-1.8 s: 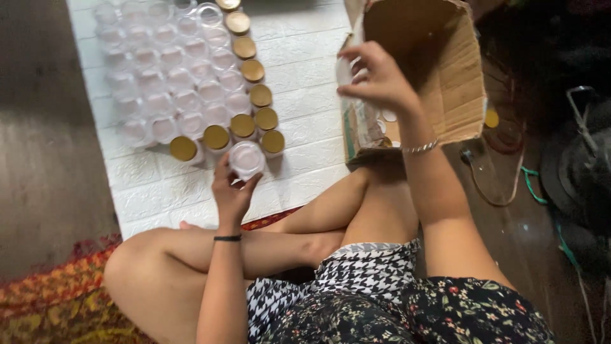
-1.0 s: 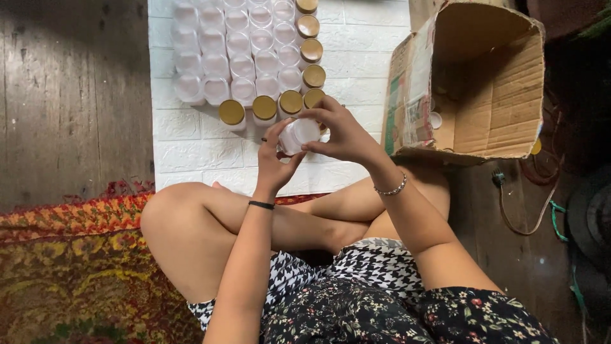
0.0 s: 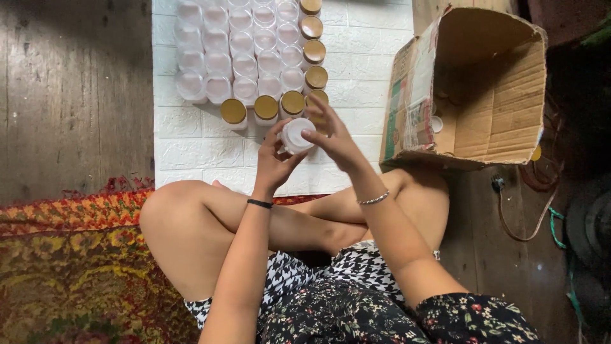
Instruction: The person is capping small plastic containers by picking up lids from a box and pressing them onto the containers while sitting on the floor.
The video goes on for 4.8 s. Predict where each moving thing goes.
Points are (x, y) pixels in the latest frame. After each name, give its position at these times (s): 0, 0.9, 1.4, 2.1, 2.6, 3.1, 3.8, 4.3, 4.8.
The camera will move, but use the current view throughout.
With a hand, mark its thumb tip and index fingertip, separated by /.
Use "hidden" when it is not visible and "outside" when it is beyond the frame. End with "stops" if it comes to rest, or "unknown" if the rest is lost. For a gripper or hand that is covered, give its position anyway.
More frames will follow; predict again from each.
clear plastic jar: (295, 139) (298, 138) (297, 137) (292, 137) (293, 138) (292, 136) (290, 135) (274, 136) (274, 140)
white inner lid: (300, 134) (304, 134) (302, 134) (297, 131) (299, 132) (294, 130) (291, 128) (270, 129) (266, 132)
left hand: (309, 153)/(290, 122) (310, 152)/(292, 120) (308, 152)/(290, 121) (304, 149)/(283, 120) (306, 147)/(285, 121) (308, 149)/(285, 120) (304, 150)/(279, 121) (287, 153)/(267, 124) (288, 154)/(268, 128)
right hand: (298, 132)/(310, 94) (295, 134)/(310, 107) (297, 136)/(317, 104) (281, 153)/(287, 126) (291, 137)/(298, 112) (301, 131)/(316, 102) (327, 125)/(337, 101) (447, 87)/(448, 78) (411, 120)/(414, 102)

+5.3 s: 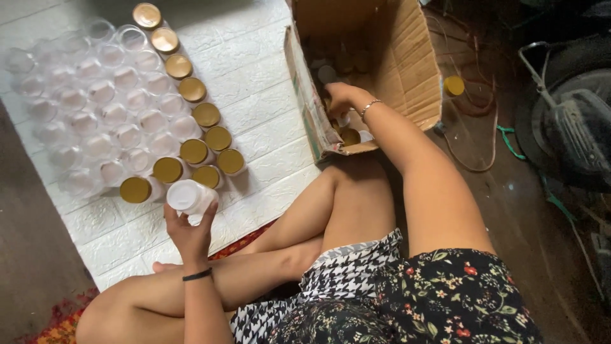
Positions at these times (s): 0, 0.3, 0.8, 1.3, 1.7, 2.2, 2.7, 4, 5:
clear plastic jar: (194, 199) (189, 198) (193, 194) (194, 190) (201, 195) (214, 214) (215, 206) (203, 189) (235, 212)
gold screw lid: hidden (327, 86) (290, 95) (194, 178) (176, 194) (177, 230) (180, 213) (191, 186) (216, 227)
left hand: (219, 204)/(181, 189) (215, 202)/(178, 190) (209, 213)/(174, 187) (215, 199)/(177, 179) (205, 208)/(187, 175) (181, 205)/(223, 195) (181, 203)/(223, 188) (220, 201)/(191, 174) (243, 235)/(240, 193)
right hand: (334, 124)/(328, 101) (324, 88)/(325, 83) (292, 119)/(284, 72) (197, 194)/(210, 170) (191, 214)/(162, 177) (202, 235)/(156, 225) (201, 228)/(161, 206) (190, 209)/(186, 161) (216, 260)/(194, 225)

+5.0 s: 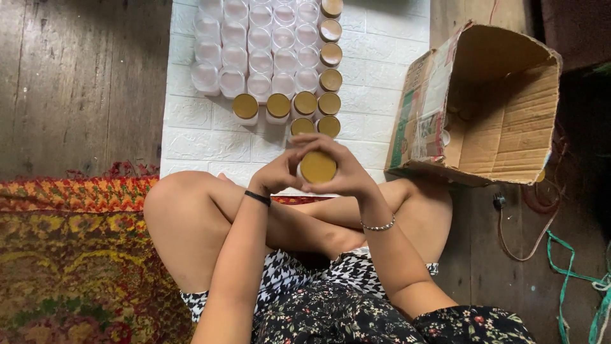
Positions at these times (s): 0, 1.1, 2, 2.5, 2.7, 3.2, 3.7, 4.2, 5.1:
clear plastic jar: (308, 169) (311, 162) (310, 152) (295, 140) (279, 127) (270, 135) (273, 140) stops
gold screw lid: (318, 167) (321, 154) (324, 145) (305, 137) (294, 128) (268, 129) stops
left hand: (306, 192)/(320, 156) (315, 184)/(318, 147) (322, 172)/(315, 137) (299, 157)/(291, 119) (261, 148)/(249, 114) (230, 138)/(212, 127) (233, 139)/(218, 128) (219, 99)/(193, 83) (217, 86)/(193, 68)
right hand: (299, 195)/(297, 156) (296, 173)/(307, 140) (307, 160)/(322, 128) (286, 159)/(300, 121) (272, 142)/(293, 110) (265, 141)/(261, 116) (277, 156)/(261, 128) (296, 188)/(289, 175) (296, 191)/(289, 178)

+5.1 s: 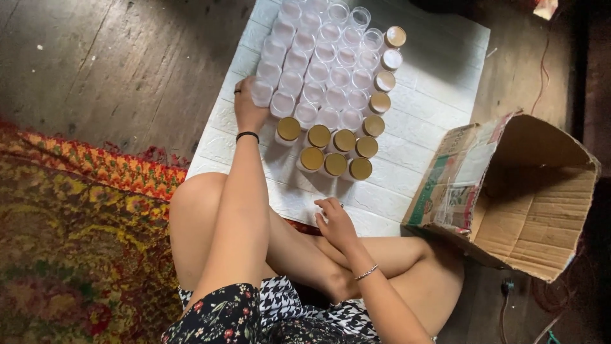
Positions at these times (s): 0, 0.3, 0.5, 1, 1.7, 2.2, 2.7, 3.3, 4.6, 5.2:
clear plastic jar: (260, 94) (256, 95) (251, 90) (311, 115) (320, 174) (324, 181) (321, 180) (324, 180) (333, 176) (339, 178)
white inner lid: hidden hidden hidden hidden hidden hidden hidden hidden (479, 176) (500, 175)
left hand: (271, 97)/(255, 76) (269, 106)/(249, 79) (266, 99)/(240, 74) (327, 135)/(308, 102) (334, 188)/(309, 159) (333, 191)/(314, 166) (333, 191)/(310, 167) (334, 192)/(312, 167) (336, 192)/(322, 161) (340, 195)/(326, 164)
right hand: (318, 217)/(315, 203) (317, 216)/(314, 203) (318, 216)/(316, 202) (321, 210)/(319, 198) (478, 181)/(485, 169) (464, 198)/(467, 189) (438, 196)/(457, 184) (442, 199)/(446, 178) (473, 184)/(481, 168) (485, 176)/(513, 157)

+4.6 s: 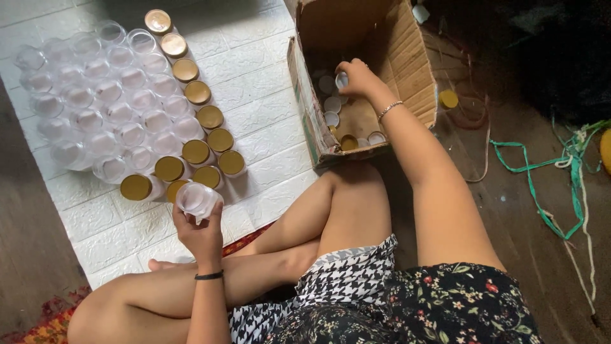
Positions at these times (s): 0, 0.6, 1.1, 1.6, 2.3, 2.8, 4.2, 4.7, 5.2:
clear plastic jar: (199, 201) (207, 196) (222, 190) (220, 193) (221, 193) (219, 192) (224, 190) (204, 190) (198, 194)
white inner lid: (342, 80) (315, 87) (238, 168) (223, 189) (217, 195) (215, 193) (227, 182) (197, 184) (188, 189)
left hand: (219, 207)/(185, 194) (227, 206)/(190, 194) (242, 200)/(207, 181) (236, 201)/(207, 180) (239, 203)/(210, 180) (237, 200)/(207, 178) (245, 198)/(213, 177) (231, 198)/(194, 182) (219, 203)/(191, 186)
right hand: (343, 91)/(338, 73) (307, 98)/(310, 66) (233, 185)/(228, 151) (222, 205)/(211, 172) (223, 209)/(201, 174) (207, 209)/(199, 175) (223, 179)/(231, 154) (309, 102)/(306, 91) (336, 95)/(330, 87)

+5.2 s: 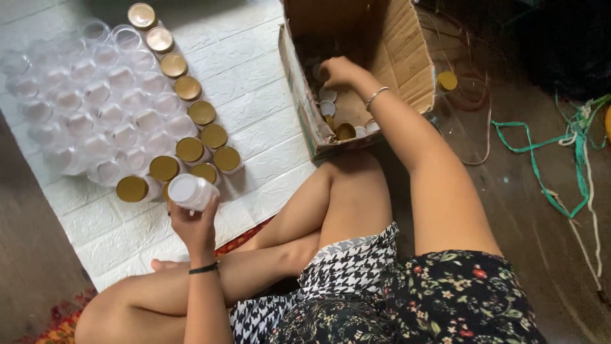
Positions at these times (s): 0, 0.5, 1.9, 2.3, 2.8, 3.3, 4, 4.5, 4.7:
clear plastic jar: (194, 193) (197, 195) (198, 190) (184, 191) (195, 191) (209, 183) (223, 185) (215, 186) (217, 185)
gold screw lid: hidden hidden (326, 55) (325, 61) (281, 126) (204, 174) (209, 184) (212, 179) (207, 183)
left hand: (215, 201)/(186, 186) (221, 199)/(188, 186) (216, 200)/(180, 190) (205, 197)/(168, 194) (217, 192)/(174, 188) (230, 190)/(197, 176) (239, 198)/(211, 170) (236, 198)/(203, 173) (236, 196)/(204, 172)
right hand: (330, 86)/(323, 78) (310, 118)/(307, 93) (320, 74)/(323, 47) (324, 80)/(317, 43) (268, 138)/(267, 117) (208, 194)/(188, 159) (219, 200)/(195, 172) (213, 199)/(197, 160) (213, 205)/(189, 170)

